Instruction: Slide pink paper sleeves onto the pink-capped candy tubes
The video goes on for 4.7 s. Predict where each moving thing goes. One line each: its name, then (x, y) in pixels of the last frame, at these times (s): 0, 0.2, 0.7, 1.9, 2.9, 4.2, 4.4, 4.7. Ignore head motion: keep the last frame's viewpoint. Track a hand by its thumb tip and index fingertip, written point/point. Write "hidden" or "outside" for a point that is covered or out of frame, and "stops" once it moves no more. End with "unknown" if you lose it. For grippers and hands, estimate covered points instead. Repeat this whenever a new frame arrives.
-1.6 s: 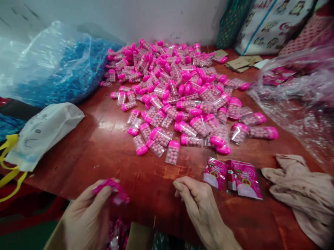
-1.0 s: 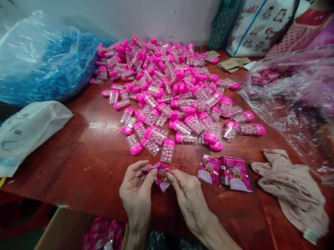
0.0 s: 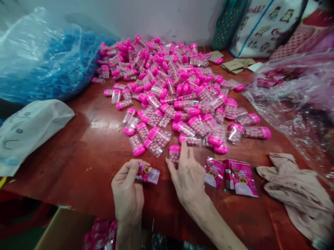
pink printed sleeve: (147, 173) (146, 168) (160, 169) (162, 160) (164, 162) (164, 166) (163, 164) (167, 164)
pink-capped candy tube: (174, 154) (179, 170) (181, 182) (177, 177) (180, 181) (177, 179) (174, 178) (177, 177)
left hand: (138, 162)/(140, 165) (136, 159)/(138, 161) (152, 158)/(154, 161) (164, 161)/(159, 152) (174, 172)/(178, 167) (170, 172)/(183, 173) (160, 170)/(175, 165) (168, 173)/(183, 170)
right hand: (172, 157)/(180, 143) (177, 170)/(176, 161) (175, 187)/(170, 171) (171, 186)/(171, 169) (176, 186)/(171, 179) (172, 187)/(167, 185) (171, 186)/(170, 189) (174, 182)/(168, 185)

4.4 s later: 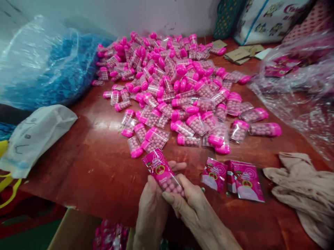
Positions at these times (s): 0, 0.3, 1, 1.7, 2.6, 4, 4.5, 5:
pink printed sleeve: (158, 167) (162, 168) (152, 163) (153, 167) (153, 163) (153, 166) stops
pink-capped candy tube: (169, 183) (172, 182) (165, 180) (165, 185) (166, 178) (163, 185) (161, 182) (164, 179)
left hand: (155, 174)/(171, 168) (163, 177)/(179, 174) (153, 169)/(170, 167) (163, 171)/(169, 175) (158, 175)/(171, 168) (155, 177)/(171, 172) (145, 176)/(167, 170) (155, 174)/(171, 169)
right hand: (165, 191)/(165, 193) (167, 188)/(163, 190) (169, 194)/(164, 185) (165, 198)/(162, 185) (169, 189)/(165, 191) (169, 184)/(160, 197) (164, 190)/(158, 196) (166, 188)/(158, 184)

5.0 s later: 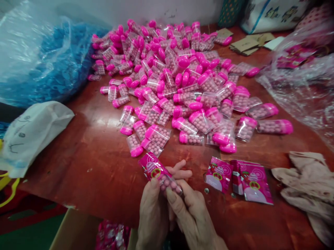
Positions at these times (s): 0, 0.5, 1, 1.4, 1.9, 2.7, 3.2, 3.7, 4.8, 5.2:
pink printed sleeve: (153, 168) (152, 171) (158, 167) (151, 170) (154, 168) (212, 165) (240, 170) (236, 187) (226, 180) (227, 180)
pink-capped candy tube: (166, 181) (164, 185) (169, 181) (164, 183) (168, 183) (226, 191) (256, 194) (261, 201) (245, 199) (242, 196)
left hand: (156, 176)/(174, 170) (152, 177)/(167, 168) (164, 180)/(176, 175) (152, 176)/(166, 170) (164, 179)/(178, 178) (224, 182)/(229, 181) (249, 181)/(234, 162) (243, 198)/(234, 190) (245, 197)/(244, 187) (241, 190)/(241, 182)
right hand: (168, 191)/(160, 185) (166, 193)/(160, 190) (169, 193)/(163, 186) (166, 193)/(162, 195) unknown

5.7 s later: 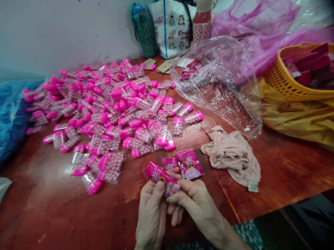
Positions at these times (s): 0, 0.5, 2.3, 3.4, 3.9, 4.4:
pink printed sleeve: (169, 163) (169, 163) (169, 163) (174, 185) (176, 190) (172, 184)
left hand: (165, 181)/(171, 170) (158, 180)/(165, 175) (232, 152)/(237, 146) (175, 185)/(172, 182) (173, 179)/(176, 180) (171, 181)/(166, 184)
right hand: (168, 194)/(168, 204) (165, 192)/(162, 201) (244, 158)/(243, 148) (178, 193)/(176, 197) (182, 189)/(187, 209) (181, 188)/(176, 199)

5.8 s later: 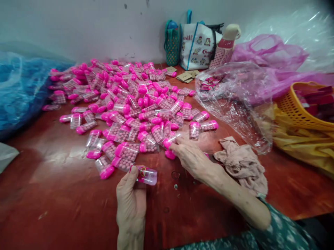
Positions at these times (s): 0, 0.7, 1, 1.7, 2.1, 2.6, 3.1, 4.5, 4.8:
pink printed sleeve: (147, 176) (141, 178) (142, 174) (149, 172) (150, 165) (152, 162) (155, 164) (160, 159) (157, 158)
pink-capped candy tube: (171, 140) (168, 149) (164, 175) (169, 181) (172, 176) (174, 175) (174, 177) (172, 172) (169, 173)
left hand: (137, 165)/(136, 167) (132, 167)/(134, 167) (135, 165)/(138, 167) (146, 165)/(146, 163) (156, 167)/(158, 165) (159, 164)/(159, 161) (157, 170)/(165, 167) (170, 168)/(170, 164) (163, 165)/(168, 163)
right hand: (181, 153)/(170, 151) (171, 161)/(167, 147) (157, 179)/(163, 175) (160, 180)/(160, 173) (162, 183)/(164, 166) (164, 178)/(167, 178) (164, 182)/(165, 181) (168, 181)/(165, 175) (166, 189)/(165, 192)

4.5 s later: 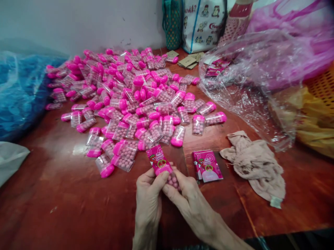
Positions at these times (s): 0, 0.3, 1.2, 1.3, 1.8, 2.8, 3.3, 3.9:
pink printed sleeve: (158, 160) (155, 158) (160, 158) (160, 158) (162, 164) (158, 168) hidden hidden
pink-capped candy tube: (169, 176) (166, 178) (169, 172) (169, 171) (169, 172) (163, 172) hidden hidden
left hand: (169, 170)/(168, 164) (160, 166)/(166, 164) (165, 168)/(171, 164) (165, 168)/(171, 164) (166, 168)/(175, 165) (161, 174)/(167, 170) unknown
right hand: (166, 184)/(163, 176) (163, 193)/(163, 196) (166, 182)/(166, 191) (167, 180)/(166, 190) (168, 182)/(172, 195) (162, 181)/(171, 204) (275, 162)/(277, 155) (212, 160)/(214, 169)

